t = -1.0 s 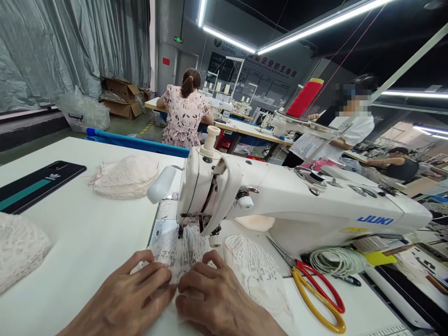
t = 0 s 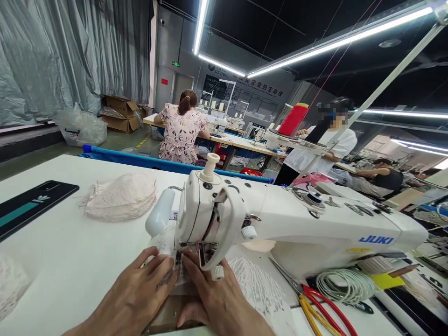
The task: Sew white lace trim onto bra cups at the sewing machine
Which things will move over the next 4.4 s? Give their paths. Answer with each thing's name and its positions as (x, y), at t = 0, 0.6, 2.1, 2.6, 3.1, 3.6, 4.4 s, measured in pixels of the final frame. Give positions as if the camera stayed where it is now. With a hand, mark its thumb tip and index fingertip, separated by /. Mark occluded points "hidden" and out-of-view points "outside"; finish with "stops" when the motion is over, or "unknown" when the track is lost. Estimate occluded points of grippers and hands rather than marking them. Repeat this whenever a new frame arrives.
white lace and mesh bra cup piece: (171, 254) (170, 258) (140, 316) (138, 320) outside outside outside
left hand: (174, 276)/(179, 274) (163, 302)/(179, 295) unknown
right hand: (170, 313)/(182, 255) (174, 324)/(185, 294) outside outside outside outside outside

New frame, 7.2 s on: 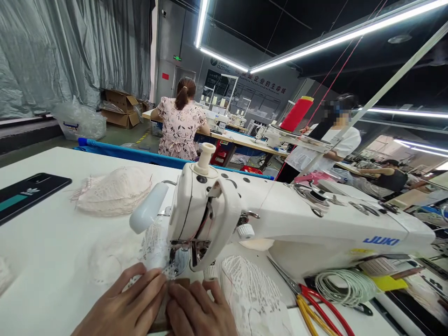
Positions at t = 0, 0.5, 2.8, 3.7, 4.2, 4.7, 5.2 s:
white lace and mesh bra cup piece: (143, 254) (141, 255) hidden hidden outside outside outside

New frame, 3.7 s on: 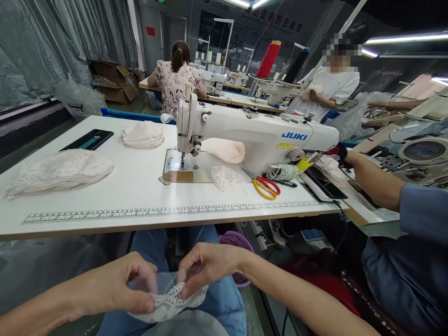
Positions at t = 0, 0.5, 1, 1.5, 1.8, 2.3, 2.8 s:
white lace and mesh bra cup piece: (168, 298) (179, 169) (177, 186) (172, 186) (177, 187) (174, 190) (171, 188)
left hand: (158, 307)/(149, 310) (162, 172)/(160, 180) (167, 195)/(179, 203) (163, 199)/(176, 203) stops
right hand: (185, 303)/(182, 297) (194, 180)/(196, 182) (183, 195)/(180, 197) (178, 195)/(177, 200) (196, 180)/(193, 187) (182, 198)/(183, 202) (178, 200)/(180, 206)

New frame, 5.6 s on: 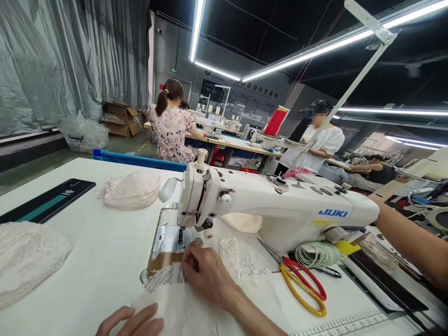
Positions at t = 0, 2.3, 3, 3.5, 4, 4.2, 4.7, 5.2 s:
white lace and mesh bra cup piece: (171, 299) (180, 242) (177, 238) (178, 237) (176, 232) stops
right hand: (191, 264)/(185, 266) (192, 242)/(186, 234) (192, 256)/(186, 264) (192, 256)/(186, 268) (184, 272)/(185, 260) (185, 275)/(185, 255) (187, 265)/(185, 250) (186, 265)/(187, 249)

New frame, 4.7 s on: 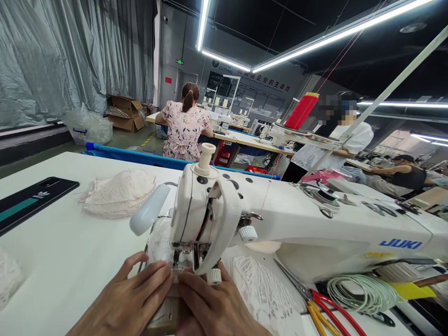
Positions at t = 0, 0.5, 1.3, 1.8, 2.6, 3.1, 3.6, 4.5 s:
white lace and mesh bra cup piece: (165, 252) (166, 252) (138, 230) outside hidden hidden hidden hidden
left hand: (165, 290)/(176, 277) (161, 293)/(176, 282) (133, 244)/(149, 258) unknown
right hand: (177, 321)/(177, 287) (174, 324)/(180, 285) (177, 300)/(182, 277) unknown

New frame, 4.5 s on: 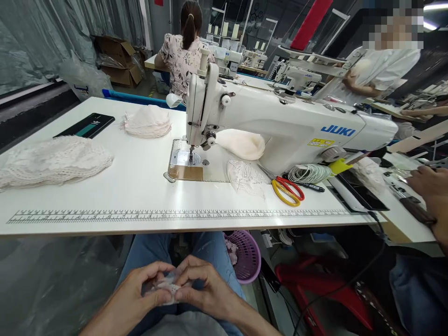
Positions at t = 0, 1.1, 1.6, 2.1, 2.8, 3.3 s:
white lace and mesh bra cup piece: (167, 289) (164, 285) (169, 290) (175, 293) (179, 293) (178, 288)
left hand: (171, 287)/(175, 276) (165, 278)/(160, 293) (165, 274)/(154, 290) (173, 280)/(166, 280) (178, 284)/(175, 294) (180, 285)/(179, 292)
right hand: (172, 297)/(172, 295) (172, 287)/(179, 279) (179, 308)/(185, 299) (191, 321)/(189, 306) (178, 313)/(188, 301) (178, 296)/(191, 294)

